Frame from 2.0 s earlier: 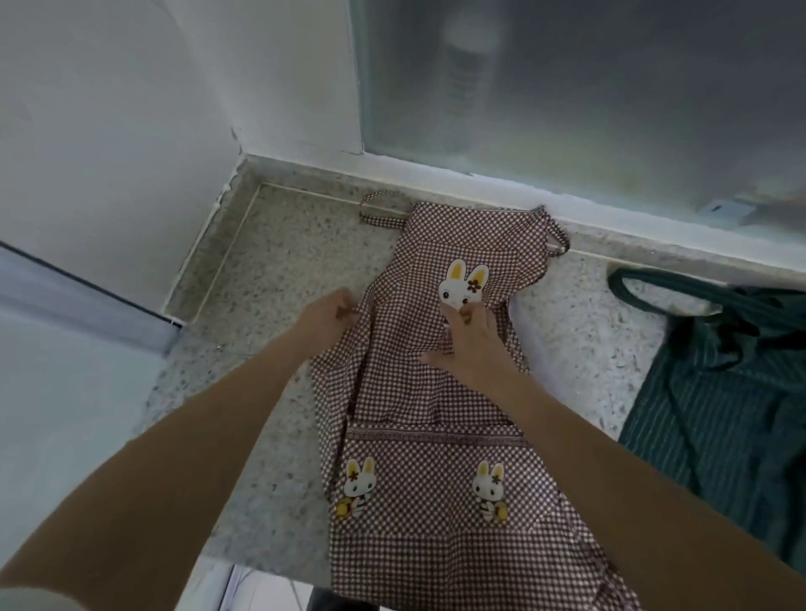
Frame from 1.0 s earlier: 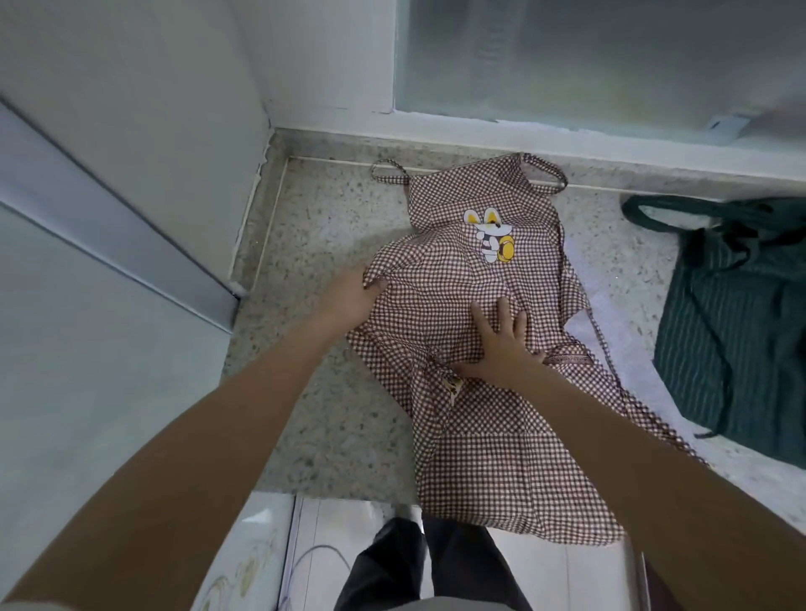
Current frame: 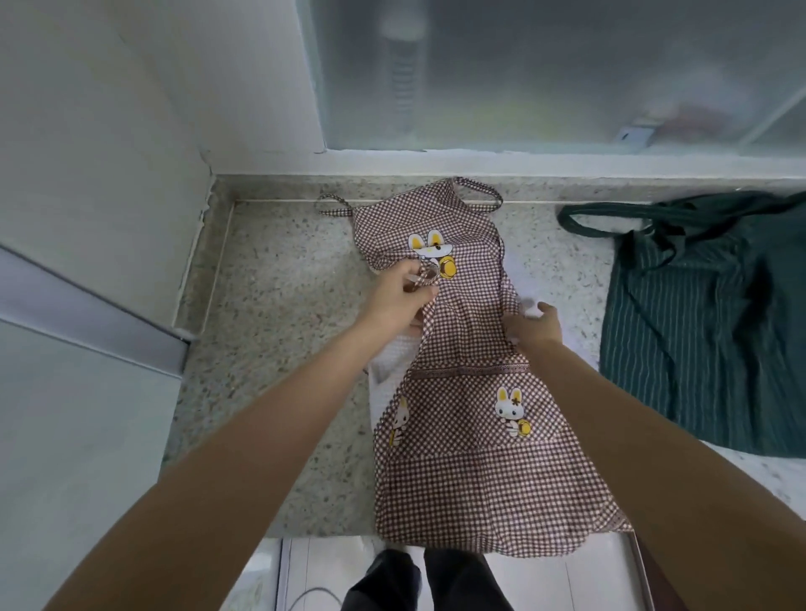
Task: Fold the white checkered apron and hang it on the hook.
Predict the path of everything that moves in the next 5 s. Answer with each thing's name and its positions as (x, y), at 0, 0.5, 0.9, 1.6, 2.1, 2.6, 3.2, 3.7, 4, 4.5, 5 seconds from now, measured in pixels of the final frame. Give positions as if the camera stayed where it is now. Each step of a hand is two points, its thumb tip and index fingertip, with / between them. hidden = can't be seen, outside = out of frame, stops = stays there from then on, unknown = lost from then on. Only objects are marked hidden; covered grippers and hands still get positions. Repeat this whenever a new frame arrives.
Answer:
brown and white checkered apron: (466, 378) (521, 379) (546, 374) (528, 361) (522, 343) (514, 340) (510, 325) (502, 330) (500, 331) (505, 334) (513, 332)
left hand: (435, 286)/(427, 273) (535, 272)/(528, 241) (577, 284)/(583, 268) (461, 216)/(429, 217) (486, 207)/(453, 185) (465, 213)/(464, 224) (463, 198)/(460, 207) (445, 216)/(440, 227) (448, 217)/(437, 215) (482, 269)/(466, 243) (496, 303)/(465, 239)
right hand: (505, 312)/(533, 309) (560, 271)/(561, 270) (570, 255)/(574, 263) (556, 269)/(567, 269) (569, 274)/(566, 267) (523, 230)/(519, 238) (479, 214)/(490, 225) (521, 228)/(514, 228) (524, 239)/(517, 232) (540, 283)/(549, 277) (562, 246)/(558, 250)

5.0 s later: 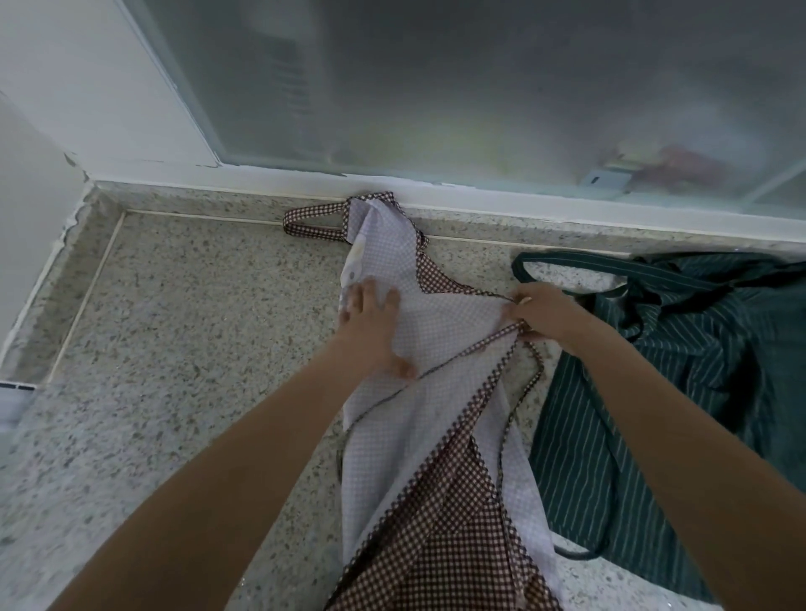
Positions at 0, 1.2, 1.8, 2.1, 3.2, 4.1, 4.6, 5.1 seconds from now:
brown and white checkered apron: (431, 409) (440, 468) (454, 468) (464, 498) (464, 525) (481, 520) (486, 514) (494, 557)
left hand: (415, 371)/(392, 285) (405, 473)/(422, 444) (419, 478)/(427, 443) (453, 519)/(431, 494) outside/(433, 571) outside/(419, 566) outside/(412, 561) outside
right hand: (503, 309)/(499, 311) (574, 438)/(579, 438) (525, 584)/(574, 545) (587, 578)/(618, 561) outside outside outside outside

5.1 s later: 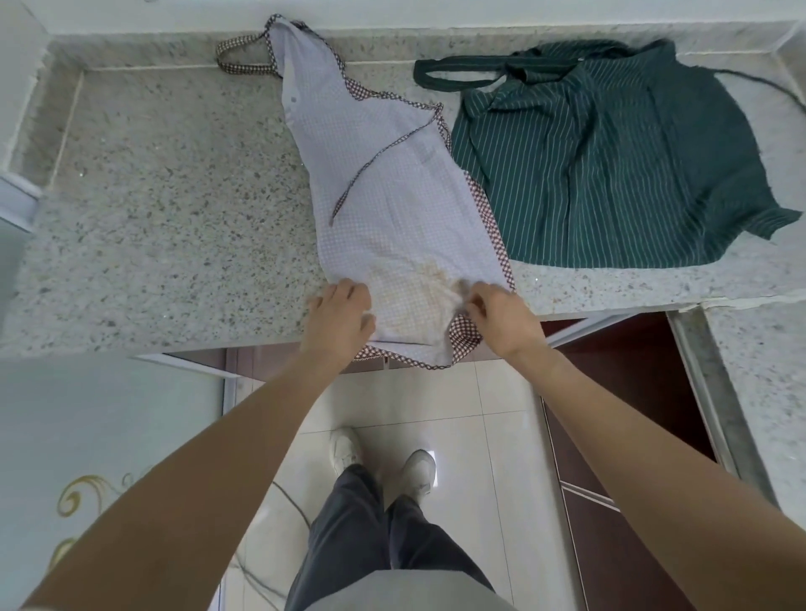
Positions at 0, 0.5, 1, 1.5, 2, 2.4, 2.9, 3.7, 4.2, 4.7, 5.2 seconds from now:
brown and white checkered apron: (401, 208) (396, 220) (393, 218) (395, 220) (399, 221) (400, 222) (396, 224) (387, 215) (389, 204) stops
left hand: (369, 316)/(362, 301) (326, 381)/(342, 356) (350, 340)/(360, 329) (340, 297)/(344, 297) (365, 316)/(348, 294) (356, 356)/(359, 356) (344, 317)/(333, 319) (344, 284)/(315, 263) (378, 209)/(357, 165) (372, 211)/(361, 153) (359, 175)/(355, 140)
right hand: (472, 297)/(472, 293) (473, 334)/(461, 288) (466, 338)/(470, 293) (477, 321)/(489, 328) (517, 300)/(522, 309) (510, 309)/(517, 304) (499, 317)/(498, 316) (489, 276)/(496, 252) (455, 194)/(486, 183) (464, 195)/(470, 205) (413, 121)/(434, 113)

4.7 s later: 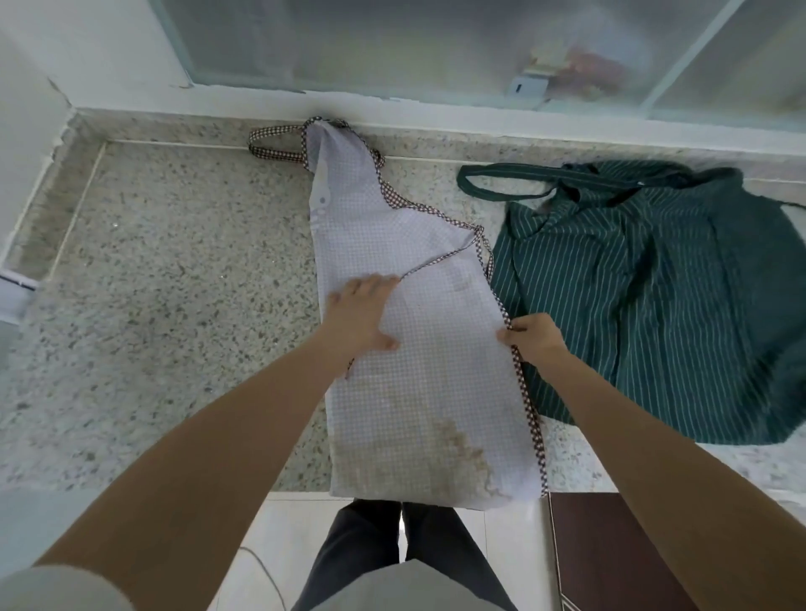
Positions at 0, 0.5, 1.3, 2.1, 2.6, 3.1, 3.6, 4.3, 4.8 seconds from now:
brown and white checkered apron: (416, 328) (411, 327) (409, 323) (419, 326) (416, 326) (419, 320) (400, 302) (384, 254) (387, 246)
left hand: (399, 343)/(392, 274) (388, 297)/(388, 252) (376, 298)/(387, 222) (377, 296)/(389, 221) (373, 296)/(389, 223) (384, 292)/(388, 222) (348, 155)/(333, 151) (343, 78)/(338, 56) (327, 35)/(309, 31)
right hand: (502, 335)/(507, 342) (454, 245)/(477, 230) (481, 231)/(497, 227) (523, 202)/(526, 211) (491, 215)/(496, 215) (492, 208)/(475, 186) (372, 169)/(379, 171) (377, 54)/(384, 32) (372, 22)/(384, 9)

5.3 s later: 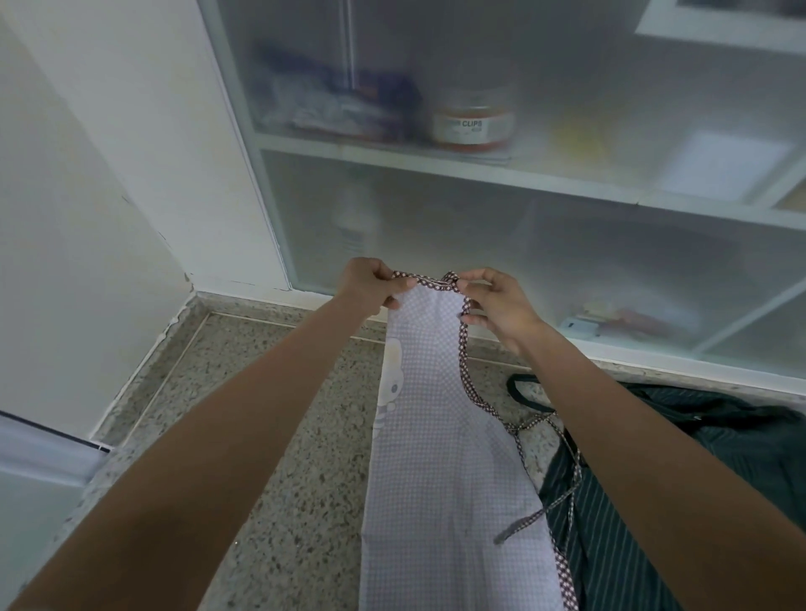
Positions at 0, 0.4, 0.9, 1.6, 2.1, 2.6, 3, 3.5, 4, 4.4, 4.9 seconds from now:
brown and white checkered apron: (443, 498) (442, 495) (442, 530) outside outside outside outside outside outside outside outside
left hand: (412, 283)/(389, 284) (397, 275)/(400, 278) (413, 313)/(413, 319) (416, 603)/outside outside outside outside outside outside outside outside
right hand: (456, 287)/(456, 281) (446, 290)/(460, 288) (465, 326)/(471, 330) outside outside outside outside outside outside outside outside

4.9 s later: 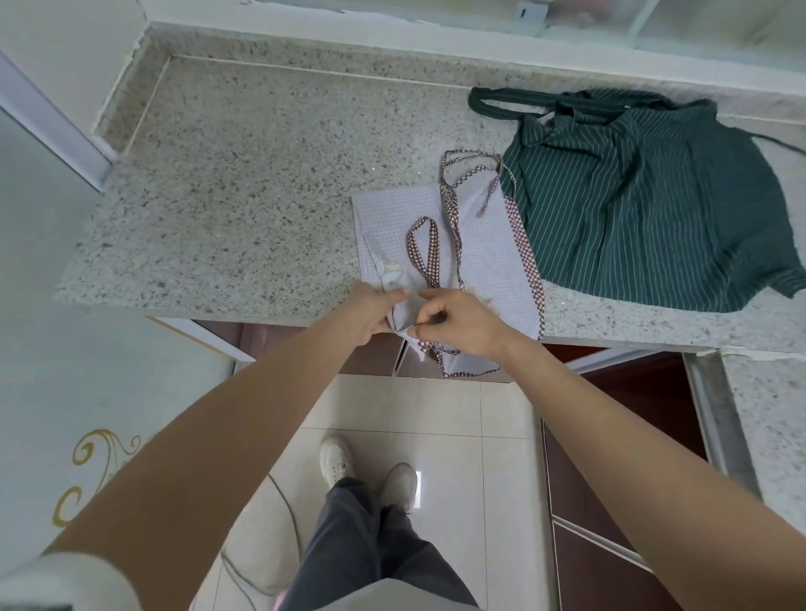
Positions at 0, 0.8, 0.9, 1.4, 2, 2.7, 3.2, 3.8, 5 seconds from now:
left hand: (412, 293)/(397, 296) (363, 290)/(362, 293) (364, 283)/(362, 294) (375, 302)/(368, 292) (368, 293)/(362, 302) (359, 295)/(348, 299) (393, 303)/(395, 240) (390, 301)/(417, 226) (389, 299)/(422, 220)
right hand: (412, 336)/(423, 340) (439, 310)/(445, 295) (460, 301)/(466, 302) (460, 317)/(466, 296) (422, 297)/(434, 314) (421, 316)/(438, 319) (449, 274)/(421, 239) (496, 257)/(488, 234) (509, 192)/(514, 194)

